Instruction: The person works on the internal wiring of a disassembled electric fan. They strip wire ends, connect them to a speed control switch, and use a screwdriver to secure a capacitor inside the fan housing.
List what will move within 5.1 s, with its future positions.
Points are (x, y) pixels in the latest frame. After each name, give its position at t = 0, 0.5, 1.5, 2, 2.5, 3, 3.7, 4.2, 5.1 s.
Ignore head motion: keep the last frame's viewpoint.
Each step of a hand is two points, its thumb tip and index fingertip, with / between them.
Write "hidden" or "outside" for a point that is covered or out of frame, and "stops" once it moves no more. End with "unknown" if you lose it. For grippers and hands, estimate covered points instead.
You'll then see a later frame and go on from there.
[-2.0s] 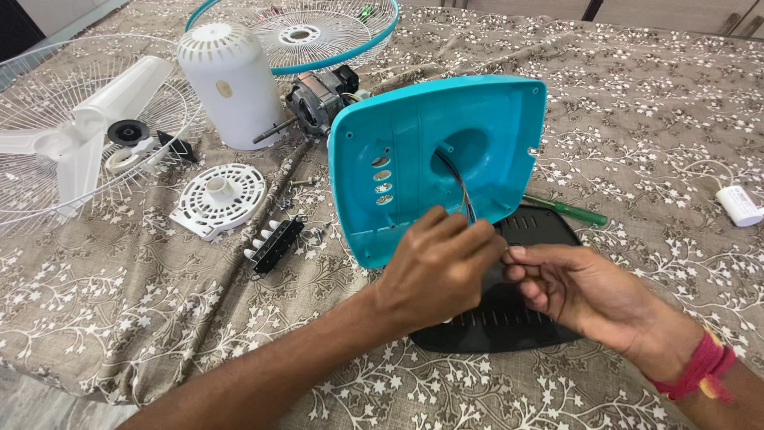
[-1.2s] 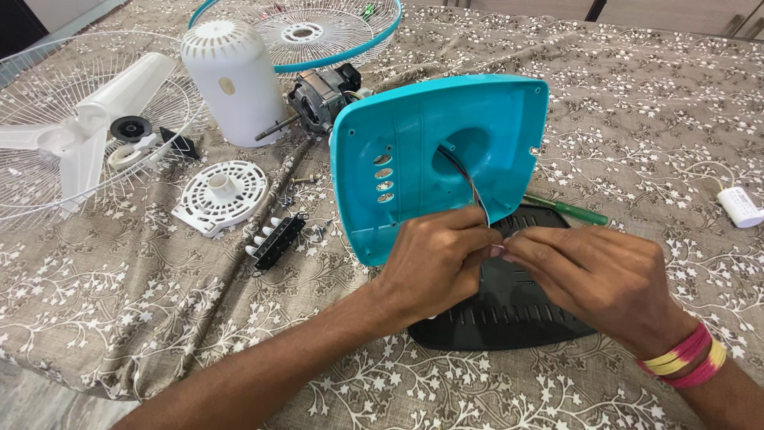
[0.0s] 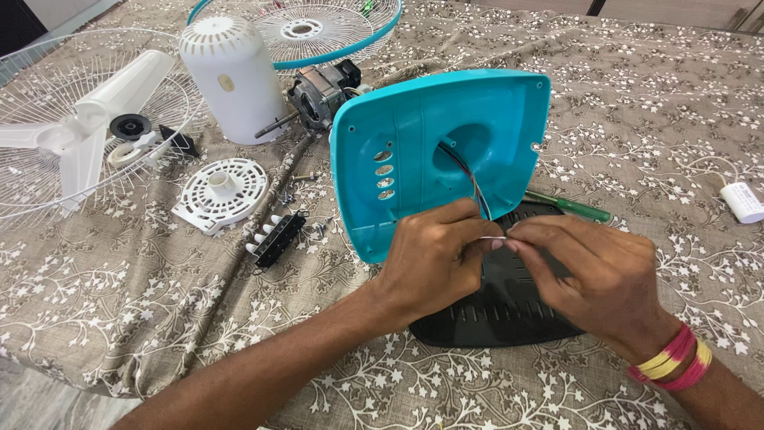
white cylindrical capacitor with leads: hidden hidden hidden hidden (470, 280) (444, 302) (459, 302) (470, 302) (455, 288)
bundle of colored fan wires: (480, 197) (476, 195) (479, 195) (479, 196) (489, 210) (484, 208) (482, 197) (476, 204) (475, 194)
left hand: (491, 241)/(500, 236) (477, 250)/(493, 241) (483, 245)/(494, 240) (493, 244)/(496, 244) (501, 235)/(492, 209) (497, 262)/(462, 251) (518, 268)/(518, 237) (516, 266)/(520, 248) (500, 237)/(502, 223)
right hand: (514, 244)/(518, 232) (521, 239)/(512, 257) (518, 244)/(526, 235) (513, 244)/(512, 245) (538, 236)/(534, 241) (543, 241)/(530, 265) (547, 256)/(537, 252) (526, 282)/(520, 268) (528, 255)/(521, 236)

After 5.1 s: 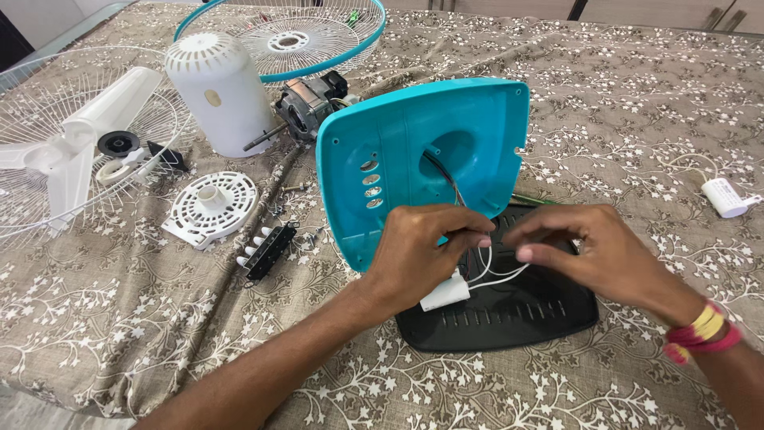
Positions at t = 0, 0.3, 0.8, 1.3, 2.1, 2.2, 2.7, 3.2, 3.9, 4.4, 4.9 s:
white cylindrical capacitor with leads: (444, 293) (442, 298) (447, 298) (459, 294) (456, 291) (451, 290) (425, 282) (420, 276) (440, 290) (441, 295) (437, 297)
bundle of colored fan wires: (460, 199) (456, 201) (456, 205) (456, 203) (450, 192) (445, 184) (463, 234) (465, 230) (476, 214) (475, 197) (468, 238)
left hand: (486, 242)/(487, 227) (484, 247)/(491, 232) (472, 240)/(497, 229) (489, 240)/(492, 231) (497, 238)/(491, 238) (488, 227)/(484, 227) (456, 199)/(455, 208) (458, 196)/(459, 199) (464, 228)/(486, 205) (468, 236)/(485, 224) (502, 253)/(500, 210)
right hand: (515, 258)/(509, 239) (505, 240)/(496, 233) (501, 245)/(493, 245) (509, 237)/(501, 238) (514, 236)/(532, 214) (523, 228)/(533, 212) (501, 256)/(500, 236) (485, 270)/(481, 236) (530, 227)/(530, 213) (560, 215)/(557, 202) (523, 244)/(520, 224)

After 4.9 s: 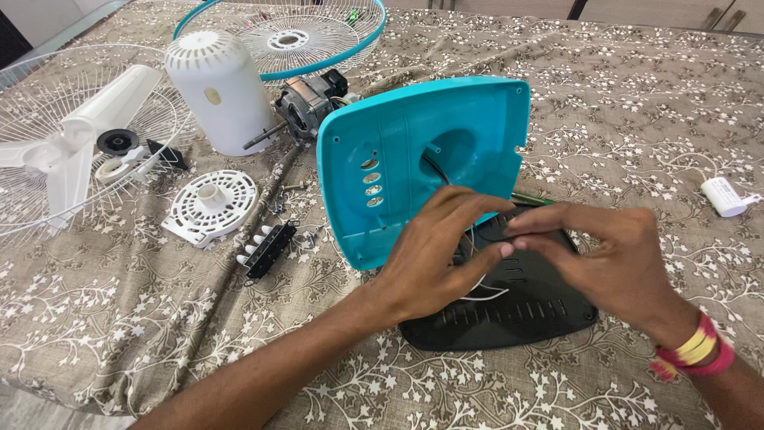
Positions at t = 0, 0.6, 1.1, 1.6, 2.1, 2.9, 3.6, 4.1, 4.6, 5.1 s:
bundle of colored fan wires: (468, 236) (453, 196) (464, 228) (447, 192) (451, 198) (448, 191) (451, 189) (453, 190) (450, 189) (447, 186)
left hand: (502, 252)/(500, 209) (492, 240)/(493, 234) (475, 218)/(478, 213) (483, 228)/(492, 219) (491, 252)/(498, 242) (493, 247)/(491, 241) (476, 234)/(479, 229) (486, 250)/(490, 243) (460, 236)/(484, 230) (483, 240)/(488, 234)
right hand: (523, 243)/(520, 223) (523, 238)/(523, 216) (530, 228)/(534, 197) (522, 236)/(518, 226) (522, 232)/(533, 263) (520, 241)/(521, 235) (515, 248)/(522, 220) (514, 250)/(518, 243) (533, 215)/(511, 247) (513, 241)/(521, 229)

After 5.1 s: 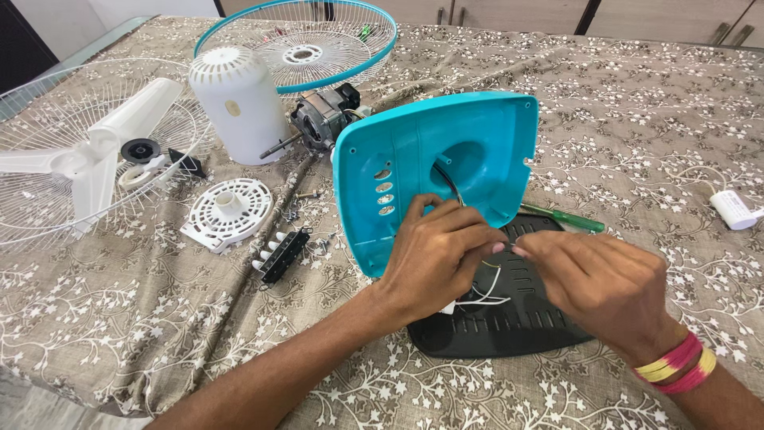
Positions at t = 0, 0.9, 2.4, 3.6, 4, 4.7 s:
right hand: (524, 250)/(532, 239) (520, 258)/(529, 237) (532, 255)/(528, 242) (529, 249)/(518, 271) (526, 255)/(529, 240) (534, 254)/(525, 270)

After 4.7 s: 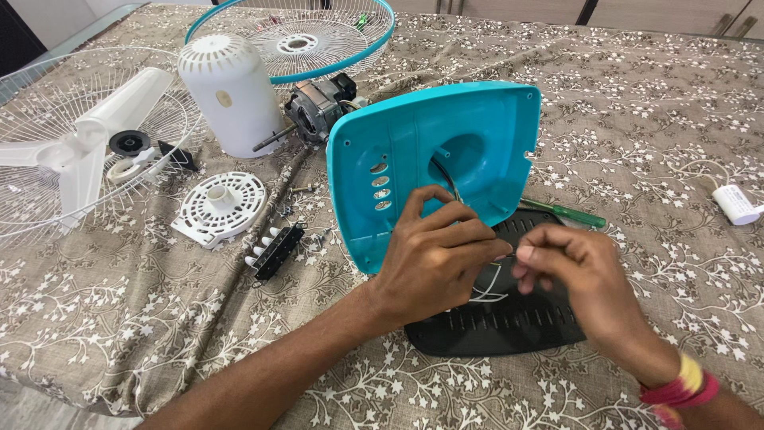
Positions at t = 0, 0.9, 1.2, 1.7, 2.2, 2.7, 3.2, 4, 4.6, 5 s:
bundle of colored fan wires: (458, 197) (471, 247) (479, 237) (479, 228) (469, 231) stops
left hand: (486, 253)/(504, 252) (459, 207)/(491, 222) (467, 197)/(495, 217) (471, 215)/(498, 191) (500, 238)/(506, 237) (492, 239)/(497, 242) (483, 232)/(487, 233) stops
right hand: (529, 250)/(520, 266) (501, 277)/(482, 254) (525, 252)/(509, 243) (521, 266)/(508, 224) (524, 242)/(524, 228) (552, 224)/(546, 220) (540, 244)/(544, 211) (534, 245)/(539, 240) (558, 213)/(562, 270) (531, 251)/(533, 234)

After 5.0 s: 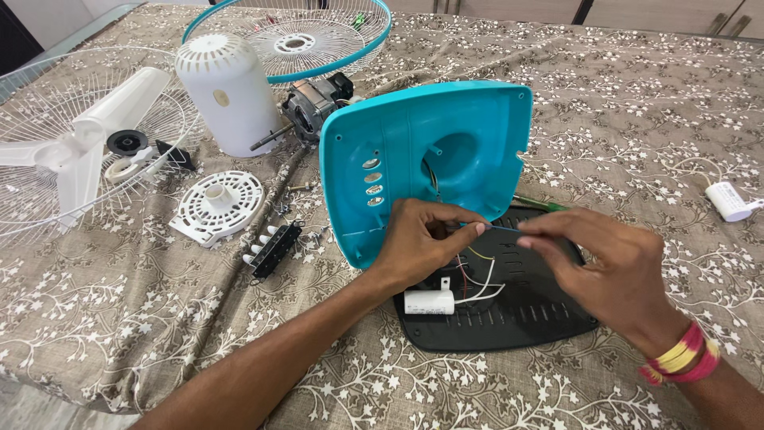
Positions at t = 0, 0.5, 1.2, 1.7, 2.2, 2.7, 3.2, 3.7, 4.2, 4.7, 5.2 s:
bundle of colored fan wires: (462, 225) (463, 225) (463, 223) (462, 224) (463, 221) (463, 220) (475, 217) (453, 197) (450, 196) (446, 196) (443, 196)
left hand: (481, 229)/(481, 224) (485, 230)/(485, 226) (483, 228)/(483, 225) (486, 229)/(486, 225) (454, 178)/(485, 171) (442, 200)/(456, 194) (458, 204)/(474, 193) (506, 239)/(509, 224) (497, 244)/(506, 234) (494, 242)/(499, 233) (493, 245)/(497, 238)
right hand: (525, 245)/(527, 227) (537, 225)/(536, 238) (530, 240)/(530, 229) (540, 227)/(540, 239) (555, 225)/(547, 234) (482, 299)/(458, 278) (496, 241)/(499, 233) (514, 236)/(522, 222) (518, 241)/(525, 234) (559, 203)/(535, 259) (528, 249)/(523, 241)

